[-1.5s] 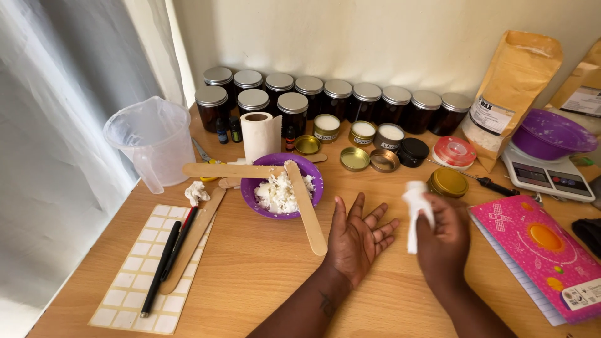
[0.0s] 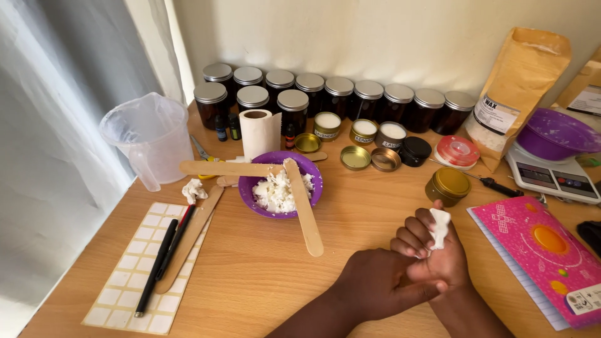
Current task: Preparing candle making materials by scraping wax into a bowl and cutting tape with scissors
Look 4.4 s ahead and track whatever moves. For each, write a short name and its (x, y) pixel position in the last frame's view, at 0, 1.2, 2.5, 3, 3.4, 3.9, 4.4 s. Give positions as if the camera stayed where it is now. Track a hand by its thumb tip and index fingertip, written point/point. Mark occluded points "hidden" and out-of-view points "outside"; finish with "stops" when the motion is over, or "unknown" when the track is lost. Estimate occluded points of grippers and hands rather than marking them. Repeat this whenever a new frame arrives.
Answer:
white folded tissue: (439, 228) (439, 242) (408, 229) (389, 234) (382, 225) (384, 215) (393, 209)
left hand: (442, 287)/(399, 293) (430, 284)/(395, 293) (404, 231)/(370, 205) (369, 218)/(371, 225) (351, 209)/(354, 214) (355, 206)/(358, 209) (354, 209)/(357, 206)
right hand: (438, 203)/(435, 231) (413, 217)/(431, 246) (411, 212)/(384, 206) (388, 225)/(394, 228) (391, 222)/(395, 212) (415, 209)/(427, 201) (394, 217)/(388, 204)

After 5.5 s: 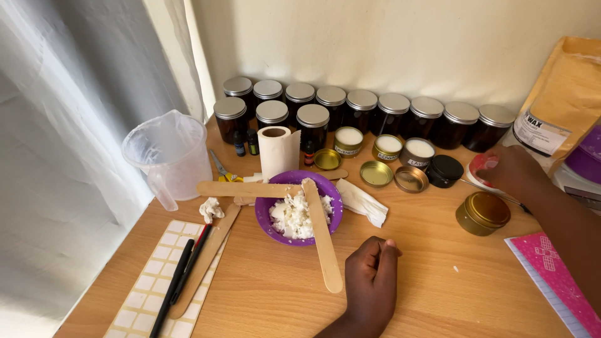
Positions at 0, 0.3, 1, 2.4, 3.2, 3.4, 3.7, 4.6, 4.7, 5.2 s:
white folded tissue: (362, 202) (362, 202) (362, 202) (387, 228) (347, 187) stops
red tape roll: (485, 168) (486, 170) (422, 223) outside (422, 258) (429, 258) (429, 260) (417, 262) (416, 260) (421, 265)
left hand: (391, 241)/(399, 261) (390, 241)/(399, 261) (391, 237)/(387, 219) (430, 321)/(459, 325) (407, 252)/(398, 232) (423, 265)/(408, 228) (433, 278)/(425, 244) (424, 272)/(410, 259) (422, 271)/(408, 258) (423, 269)/(404, 260)
right hand: (479, 172)/(486, 157) (475, 182)/(484, 148) (412, 256)/(398, 231) (391, 231)/(388, 219) (444, 233)/(431, 224) (446, 250)/(442, 225) (447, 258)/(447, 236) (436, 268)/(434, 252) (438, 265)/(431, 249) (438, 264)/(433, 245)

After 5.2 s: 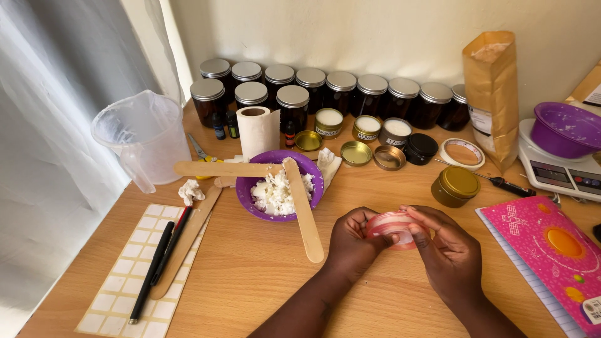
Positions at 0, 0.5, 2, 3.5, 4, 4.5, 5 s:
red tape roll: (397, 230) (396, 231) (389, 239) hidden hidden hidden (381, 233)
yellow-handled scissors: (204, 157) (204, 157) (204, 157) (204, 157) (200, 143) (192, 132) (246, 90)
right hand: (413, 228)/(408, 211) (414, 226)/(406, 208) (416, 222)/(412, 226) (207, 140)/(220, 138) (204, 154)/(220, 150) (199, 114)/(214, 112) (285, 72)/(281, 80)

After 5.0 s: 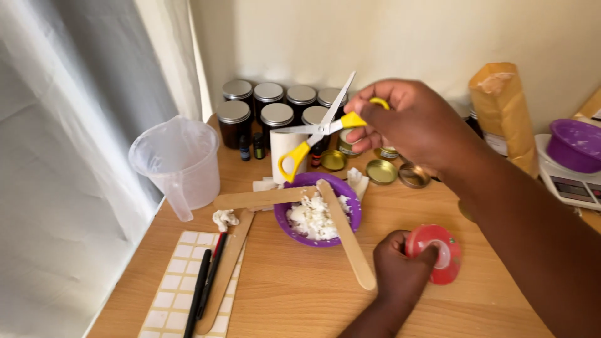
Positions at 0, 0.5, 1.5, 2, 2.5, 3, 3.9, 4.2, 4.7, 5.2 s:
red tape roll: (434, 254) (447, 258) (444, 253) (441, 254) (445, 255) (445, 253) (418, 226) (416, 230) (412, 231) (409, 229)
yellow-handled scissors: (325, 129) (415, 238) (444, 225) (428, 227) (415, 227) (415, 227) (457, 242) (490, 215) (498, 216) (451, 238)
left hand: (435, 245)/(427, 244) (445, 241)/(438, 243) (444, 244)/(435, 243) (442, 243)/(434, 242) (445, 246)/(437, 243) (445, 242)/(437, 241) (416, 221)/(404, 212) (420, 222)/(410, 205) (414, 220)/(408, 212) (414, 216)/(403, 211)
right hand: (356, 106)/(346, 113) (460, 215)/(436, 212) (463, 220)/(466, 223) (467, 226)/(455, 214) (379, 163)/(381, 183) (414, 158)/(403, 157) (463, 256)/(460, 242) (486, 244)/(482, 223) (484, 242)/(482, 220) (461, 277)/(456, 244)

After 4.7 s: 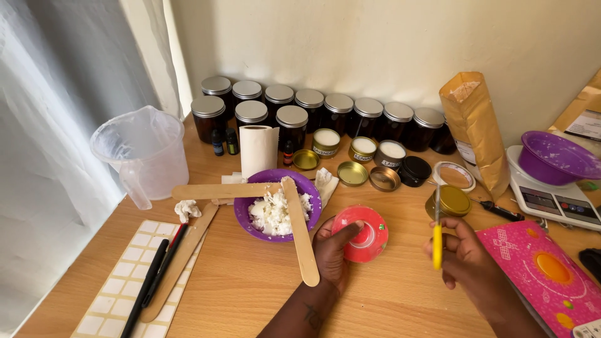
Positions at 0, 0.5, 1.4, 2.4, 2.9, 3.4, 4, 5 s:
yellow-handled scissors: (438, 223) (394, 243) (399, 248) (403, 252) (407, 253) (405, 250) (406, 251) (411, 256)
left hand: (360, 223)/(359, 216) (360, 219)/(353, 214) (368, 225)/(360, 216) (367, 225)/(359, 216) (366, 226)/(359, 216) (371, 228)/(368, 219) (375, 232)/(367, 220) (377, 235)/(367, 223)
right hand: (427, 250)/(430, 229) (402, 283)/(403, 251) (409, 286)/(402, 261) (412, 288)/(402, 268) (420, 287)/(404, 268) (419, 287)/(408, 260) (415, 292)/(414, 256) (418, 298)/(408, 268)

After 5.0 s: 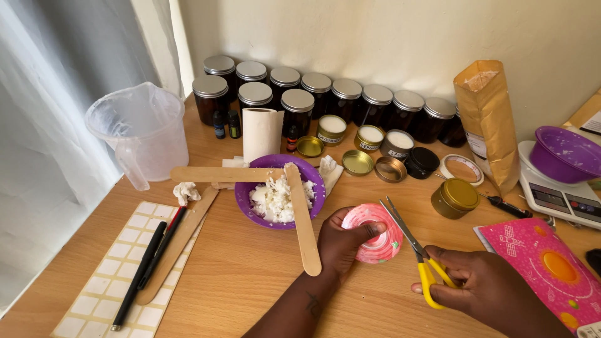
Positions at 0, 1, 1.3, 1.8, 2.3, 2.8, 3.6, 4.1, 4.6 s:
red tape roll: (372, 233) (376, 237) (377, 238) (375, 237) (379, 242) (382, 245) (382, 242) (377, 237) (369, 231)
yellow-handled scissors: (418, 249) (418, 249) (420, 250) (425, 254) (421, 252) (428, 254) (467, 230) (423, 245) (429, 240)
left hand: (384, 226)/(373, 214) (389, 233)/(380, 220) (391, 235)/(379, 222) (389, 233)/(378, 218) (394, 240)/(382, 224) (397, 245)/(386, 228) (396, 246)/(378, 225) (388, 234)/(372, 217) (378, 222)/(363, 212)
right hand: (423, 292)/(413, 262) (421, 292)/(425, 253) (424, 296)/(422, 264) (437, 295)/(427, 262) (430, 300)/(417, 260) (431, 292)/(422, 253) (429, 241)/(445, 226) (406, 268)/(413, 233) (408, 269)/(413, 237)

